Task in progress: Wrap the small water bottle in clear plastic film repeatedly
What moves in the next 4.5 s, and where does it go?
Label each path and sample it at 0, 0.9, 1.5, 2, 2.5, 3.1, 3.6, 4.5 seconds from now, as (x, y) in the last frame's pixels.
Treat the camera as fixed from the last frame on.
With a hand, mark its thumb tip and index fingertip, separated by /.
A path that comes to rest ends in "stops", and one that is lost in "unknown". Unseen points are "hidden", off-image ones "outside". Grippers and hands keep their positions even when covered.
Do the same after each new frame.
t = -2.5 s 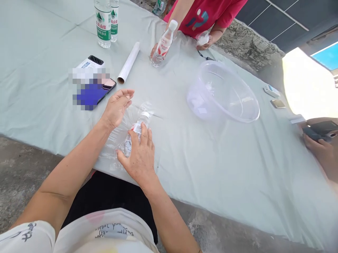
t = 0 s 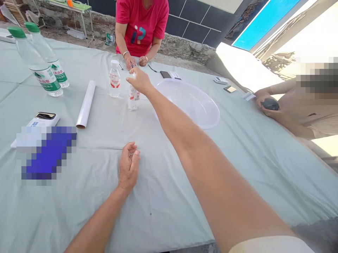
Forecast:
small water bottle with red label: (134, 91) (143, 62) stops
small water bottle with red label: (115, 79) (115, 83) (114, 115) (116, 118) stops
clear plastic film sheet: (134, 93) (147, 61) stops
clear plastic film sheet: hidden hidden hidden hidden (194, 91) (147, 157) (158, 165) (162, 163)
left hand: (137, 150)/(135, 144) (134, 152)/(134, 144) (134, 152)/(133, 145) (137, 154)/(135, 144) (139, 154)/(139, 150) (148, 160)/(147, 164) (161, 173)/(156, 173) (144, 153)/(144, 155)
right hand: (126, 78)/(129, 75) (109, 71)/(109, 71) (109, 112)/(110, 104) unknown

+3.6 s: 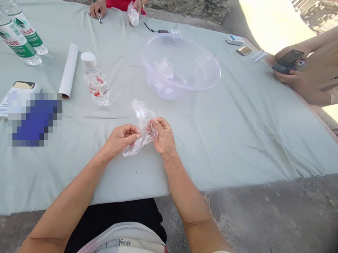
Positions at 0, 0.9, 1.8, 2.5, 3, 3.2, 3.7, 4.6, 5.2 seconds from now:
clear plastic film sheet: (141, 129) (145, 126) (137, 130) (147, 135) (138, 139) (139, 137) (135, 137) (130, 140) (125, 144)
left hand: (142, 134)/(139, 136) (124, 116)/(127, 120) (116, 119)/(115, 119) (139, 139)/(141, 139) (132, 125)/(126, 123) (132, 123)/(130, 125) (105, 128)/(99, 126) (138, 135)/(143, 136) (140, 141)/(134, 126)
right hand: (152, 121)/(152, 124) (163, 123)/(164, 128) (165, 123)/(169, 125) (173, 121)/(172, 122) (150, 127)/(149, 130) (157, 123)/(154, 126) (164, 122)/(160, 125) (167, 122)/(167, 125) (145, 119)/(143, 116)

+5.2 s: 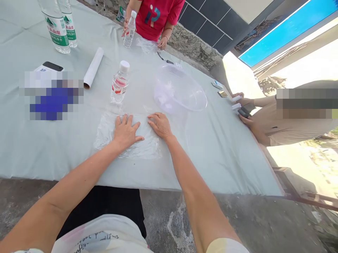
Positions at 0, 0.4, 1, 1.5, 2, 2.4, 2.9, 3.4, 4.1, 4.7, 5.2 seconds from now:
small water bottle with red label: (119, 84) (119, 84) (149, 119) (150, 130) (147, 128) (147, 128) (145, 127) (142, 127) (129, 129) (119, 131) (92, 150)
clear plastic film sheet: (129, 136) (126, 131) (126, 131) (126, 131) (126, 131) (127, 129) (126, 129) (122, 130) (123, 137) (111, 136) (93, 151)
left hand: (142, 137)/(140, 124) (142, 138)/(133, 119) (143, 137)/(134, 119) (143, 134)/(134, 118) (143, 128)/(134, 116) (142, 125)/(133, 116) (133, 113)/(129, 105) (155, 127)/(155, 129) (126, 131)/(126, 112) (91, 112)/(93, 108) (97, 147)/(78, 132)
right hand: (149, 120)/(148, 118) (121, 98)/(132, 82) (146, 117)/(147, 117) (148, 126)/(151, 129) (151, 119)/(153, 121) (156, 134)/(158, 138) (146, 139)/(148, 132) (141, 143)/(139, 133) (145, 148)/(144, 144) (119, 148)/(121, 133) (105, 155)/(92, 160)

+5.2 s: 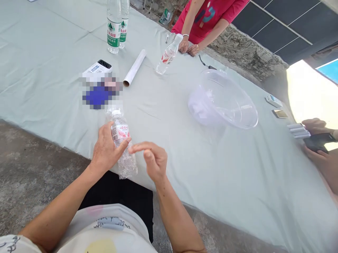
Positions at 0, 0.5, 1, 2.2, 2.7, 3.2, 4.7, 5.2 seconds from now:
small water bottle with red label: (168, 55) (168, 55) (168, 55) (168, 55) (168, 55) (168, 55) (152, 98) (156, 96)
small water bottle with red label: (122, 141) (131, 141) (173, 128) (175, 88) (183, 71) (204, 36) stops
clear plastic film sheet: (122, 142) (129, 143) (172, 128) (175, 88) (183, 71) (203, 36) stops
clear plastic film sheet: hidden hidden hidden hidden hidden hidden (243, 104) (175, 121)
left hand: (129, 139)/(115, 122) (134, 149)/(133, 130) (167, 113)/(167, 116) (170, 127)/(170, 107) (166, 125)/(170, 112) (165, 122)/(166, 108) (160, 106)/(145, 87) (186, 131)/(182, 131)
right hand: (143, 149)/(129, 150) (150, 119)/(142, 118) (205, 126)/(198, 127) (191, 60)/(192, 60) (197, 44)/(192, 53) (173, 47)/(175, 27) (258, 91)/(252, 100) (204, 131)/(194, 137)

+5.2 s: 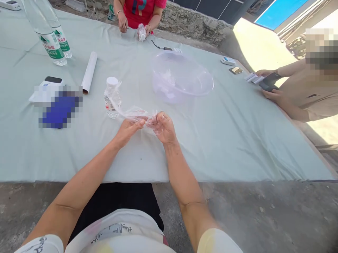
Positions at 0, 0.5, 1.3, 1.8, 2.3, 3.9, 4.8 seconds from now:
small water bottle with red label: (112, 98) (112, 98) (112, 98) (112, 98) (112, 98) (111, 101) (152, 131)
clear plastic film sheet: (135, 115) (144, 131) (153, 124) (150, 125) (140, 136) (129, 140) (129, 140)
left hand: (146, 119)/(146, 120) (148, 123)/(145, 116) (135, 111)/(132, 117) (139, 121)/(137, 123) (100, 120)/(100, 116) (138, 132)/(136, 121) (136, 130)/(134, 120)
right hand: (160, 114)/(159, 121) (146, 124)/(143, 127) (169, 117)/(169, 119) (167, 120)/(166, 120) (172, 118)/(172, 124) (107, 113)/(111, 100) (154, 129)/(156, 130)

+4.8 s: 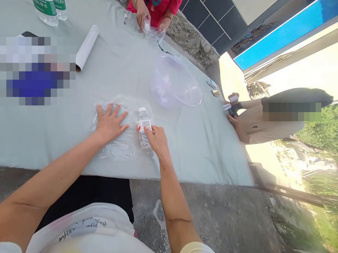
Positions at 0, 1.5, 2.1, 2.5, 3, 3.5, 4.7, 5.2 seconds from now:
small water bottle with red label: (144, 129) (150, 131) (128, 130) (112, 132) (92, 135) (105, 135) (136, 84) (137, 56)
clear plastic film sheet: (121, 130) (127, 132) (121, 130) (104, 133) (91, 135) (105, 135) (135, 81) (134, 53)
left hand: (128, 124)/(127, 113) (159, 126)/(149, 126) (113, 120)/(122, 117) (95, 112)/(101, 117) (89, 130)/(80, 115) (106, 151)/(104, 124) (122, 97)/(122, 97) (130, 109)/(125, 102)
right hand: (146, 126)/(147, 128) (147, 138)/(153, 133) (118, 156)/(115, 148) (122, 156)/(116, 149) (106, 141)/(98, 135) (111, 99)/(98, 106) (142, 70)/(146, 66) (142, 41)/(147, 31)

